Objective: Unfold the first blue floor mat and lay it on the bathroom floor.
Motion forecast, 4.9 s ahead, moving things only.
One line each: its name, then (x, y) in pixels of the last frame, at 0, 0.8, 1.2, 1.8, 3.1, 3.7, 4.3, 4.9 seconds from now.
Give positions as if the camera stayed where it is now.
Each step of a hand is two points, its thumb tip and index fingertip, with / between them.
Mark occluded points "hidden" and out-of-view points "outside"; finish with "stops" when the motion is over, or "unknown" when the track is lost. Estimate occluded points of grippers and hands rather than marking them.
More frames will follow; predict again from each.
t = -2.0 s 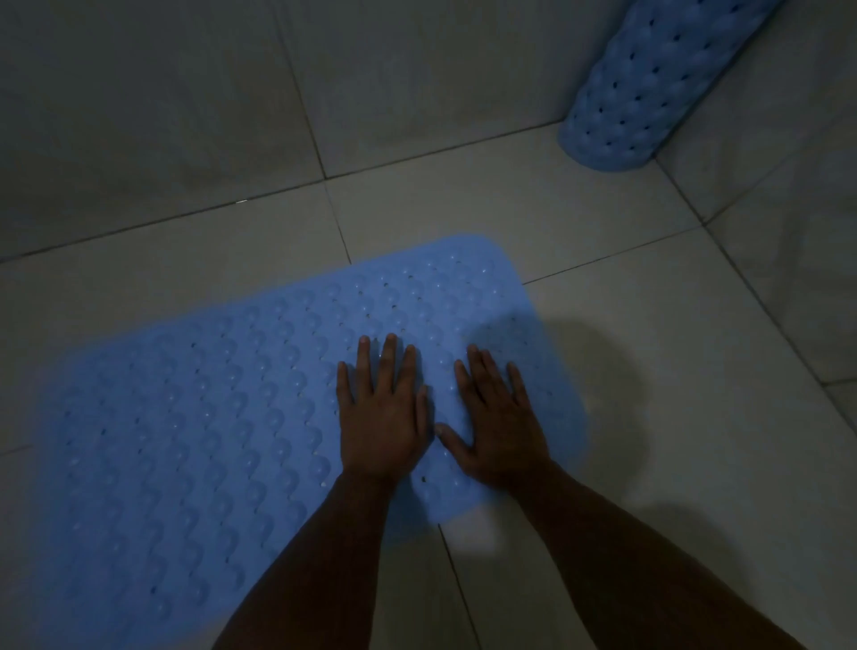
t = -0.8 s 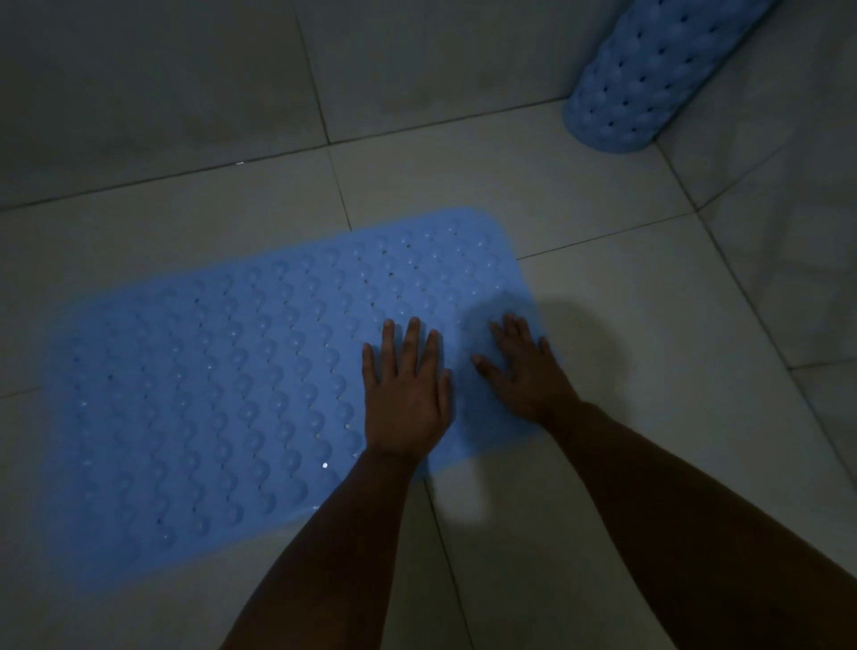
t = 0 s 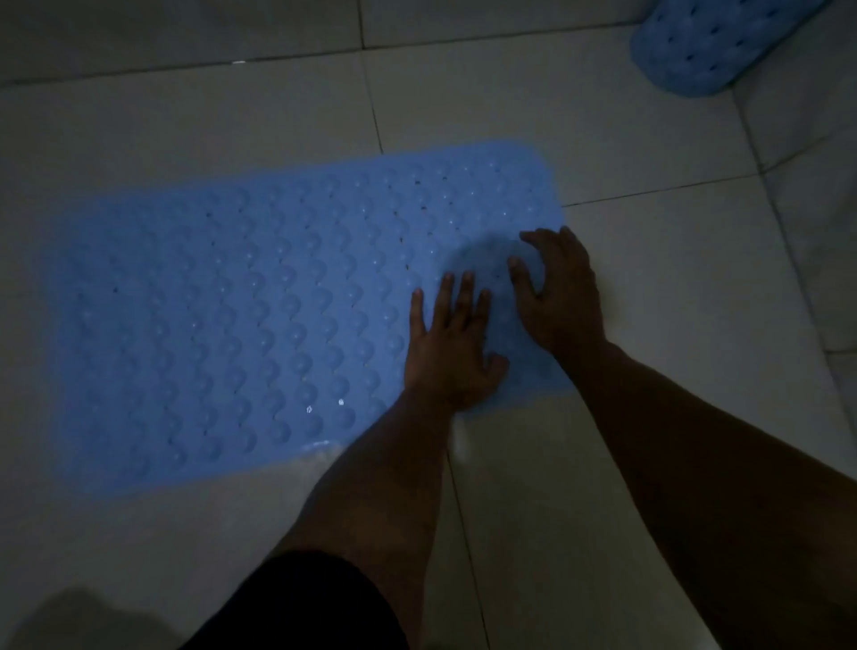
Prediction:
left hand: (501, 356)/(482, 295) (275, 340)/(266, 307) (247, 340)/(232, 305) (331, 376)/(290, 322) (78, 431)/(55, 395) (11, 437)/outside (159, 382)/(95, 349) (96, 386)/(75, 343)
right hand: (518, 263)/(528, 241) (326, 362)/(354, 310) (319, 366)/(352, 305) (314, 299)/(329, 286) (134, 431)/(159, 354) (81, 422)/(153, 350) (118, 339)/(149, 318) (176, 362)/(214, 336)

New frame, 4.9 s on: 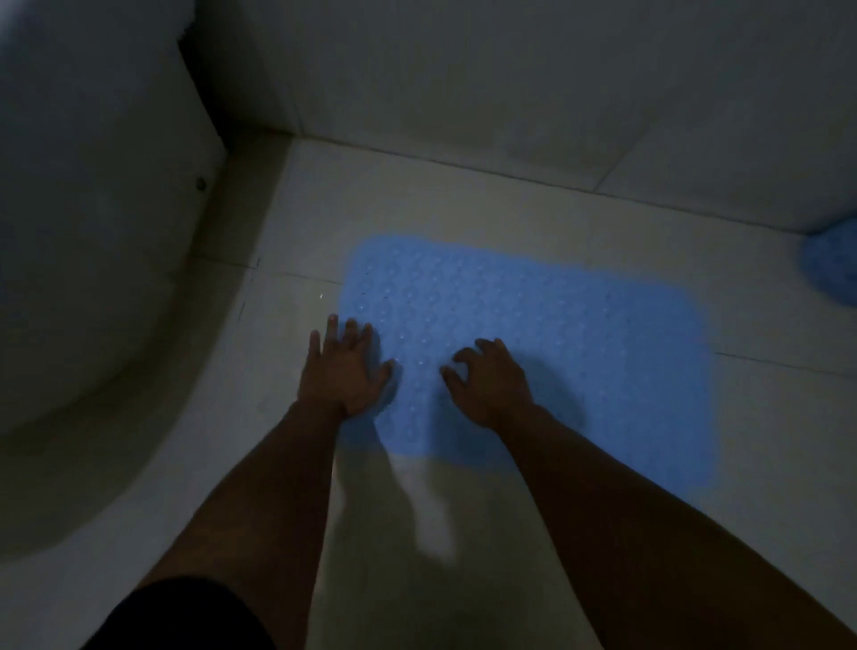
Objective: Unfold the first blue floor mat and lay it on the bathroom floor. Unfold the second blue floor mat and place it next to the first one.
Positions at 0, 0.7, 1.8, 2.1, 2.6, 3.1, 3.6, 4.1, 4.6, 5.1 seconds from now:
blue rubber floor mat: (833, 261) (833, 261) (833, 261) (833, 261) (853, 267) (818, 326) outside hidden hidden hidden

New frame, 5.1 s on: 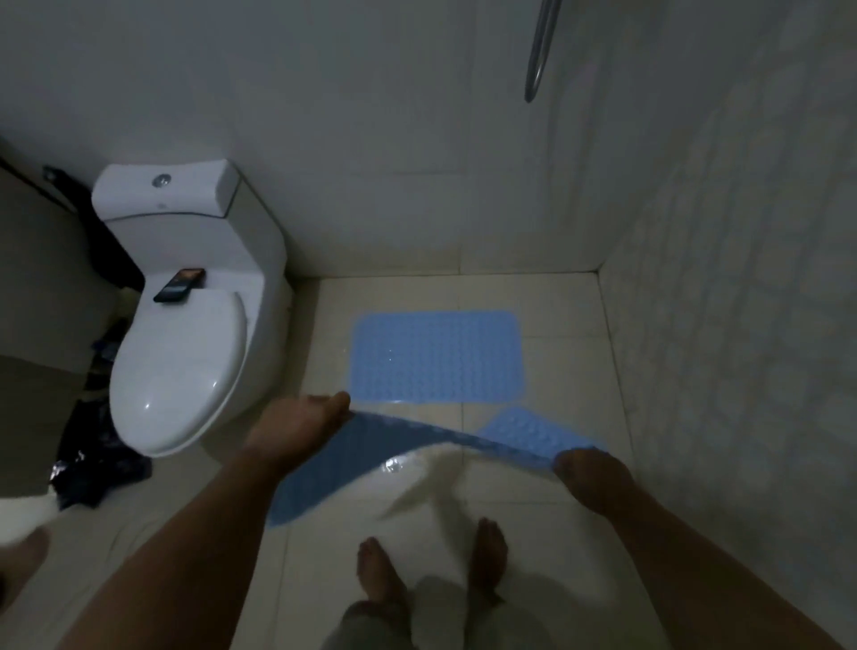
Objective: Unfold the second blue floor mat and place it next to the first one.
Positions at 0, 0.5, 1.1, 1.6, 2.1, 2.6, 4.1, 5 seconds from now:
blue rubber floor mat: (422, 437) (425, 476) (423, 471) (429, 464) (435, 452) (437, 447) (431, 459) (431, 459)
left hand: (348, 419)/(340, 412) (354, 425)/(356, 408) (395, 464)/(391, 445) (411, 454)/(400, 427) (413, 445)/(400, 420) (391, 426)/(377, 405) (357, 422)/(355, 410) (367, 418)/(363, 405)
right hand: (555, 454)/(563, 471) (496, 417)/(499, 408) (435, 474)/(445, 462) (424, 448)/(452, 428) (426, 437)/(451, 418) (405, 426)/(420, 406) (372, 430)/(382, 410) (387, 400)/(392, 402)

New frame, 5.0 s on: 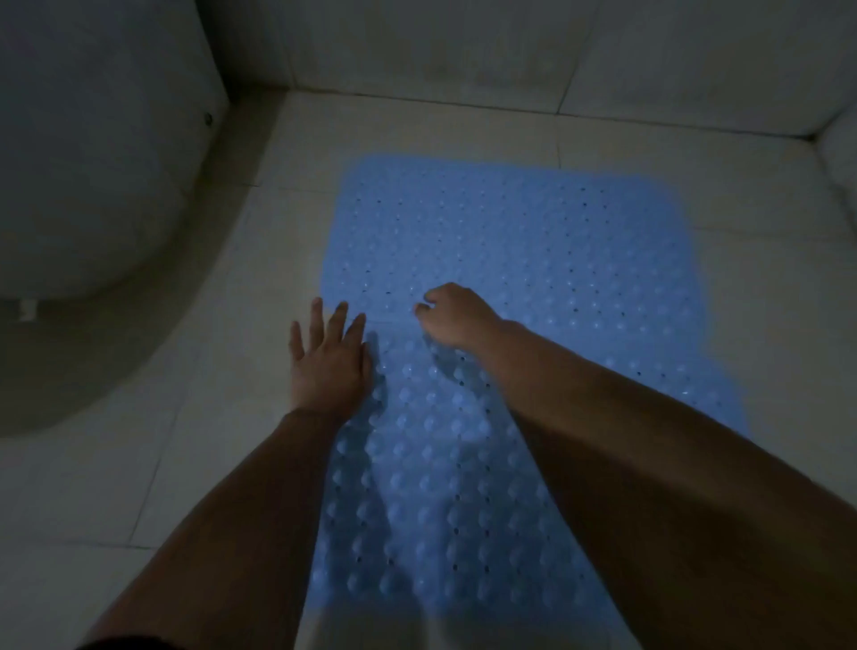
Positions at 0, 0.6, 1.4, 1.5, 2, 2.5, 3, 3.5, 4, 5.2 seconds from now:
left hand: (365, 346)/(356, 318) (500, 388)/(473, 344) (479, 348)/(466, 319) (468, 354)/(462, 317) (466, 355)/(455, 316) (467, 362)/(458, 329) (524, 348)/(507, 316) (602, 395)/(572, 350) (607, 388)/(571, 347) (573, 358)/(556, 323)
right hand: (420, 305)/(431, 316) (513, 333)/(515, 319) (501, 324)/(504, 318) (497, 350)/(504, 329) (484, 385)/(509, 344) (484, 383)/(509, 344) (589, 320)/(587, 306) (622, 357)/(615, 340) (643, 340)/(632, 322) (590, 394)/(606, 355)

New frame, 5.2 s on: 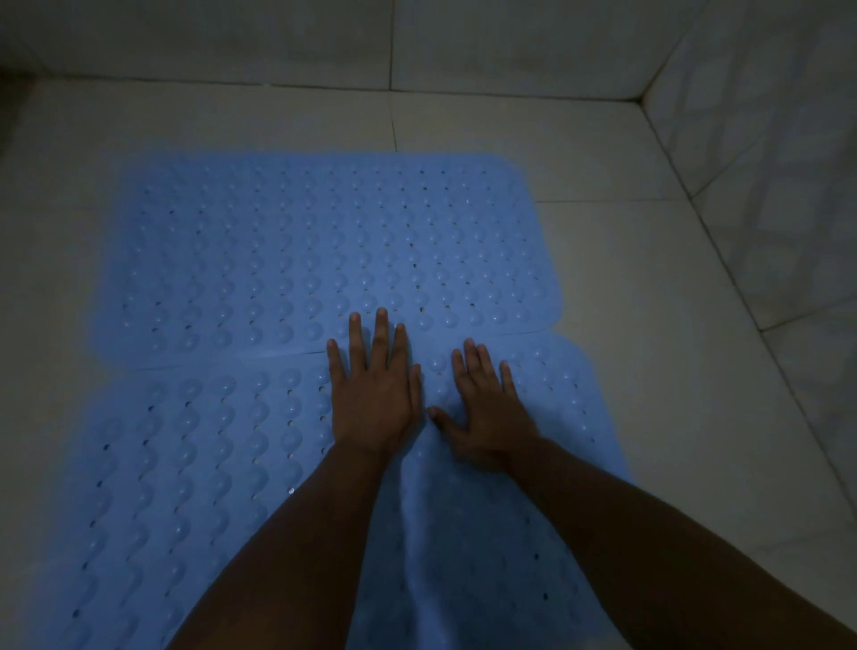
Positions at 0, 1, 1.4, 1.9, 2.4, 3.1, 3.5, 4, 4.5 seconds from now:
left hand: (411, 367)/(392, 329) (567, 406)/(526, 352) (548, 362)/(528, 334) (526, 366)/(504, 346) (516, 366)/(496, 342) (566, 445)/(529, 385) (547, 409)/(522, 389) (427, 417)/(413, 380) (409, 401)/(400, 368)
right hand: (433, 407)/(457, 354) (590, 334)/(581, 343) (571, 359)/(562, 348) (526, 397)/(542, 354) (522, 403)/(537, 353) (565, 353)/(559, 343) (564, 351)/(564, 344) (448, 439)/(476, 388) (438, 442)/(477, 388)

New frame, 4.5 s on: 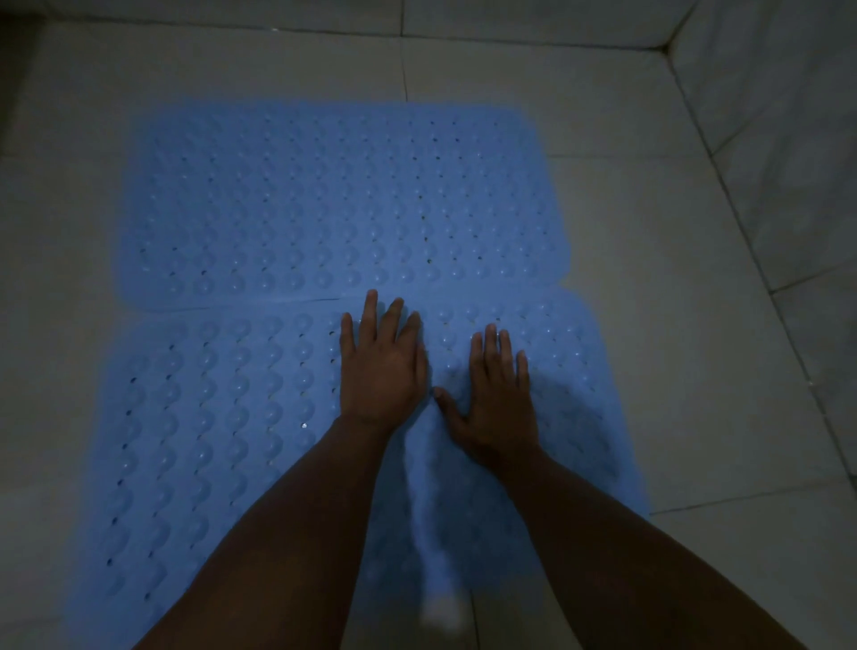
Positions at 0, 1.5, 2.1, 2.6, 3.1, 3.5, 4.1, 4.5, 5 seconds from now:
left hand: (415, 347)/(407, 318) (454, 357)/(436, 320) (327, 366)/(322, 333) (323, 355)/(315, 324) (389, 391)/(357, 342) (393, 397)/(360, 342) (260, 356)/(264, 338) (210, 382)/(210, 350) (187, 387)/(181, 355)
right hand: (442, 387)/(481, 338) (468, 309)/(476, 315) (357, 406)/(395, 351) (355, 400)/(398, 348) (379, 316)/(391, 316) (393, 309)/(396, 314) (318, 325)/(329, 330) (249, 422)/(284, 361) (233, 427)/(279, 360)

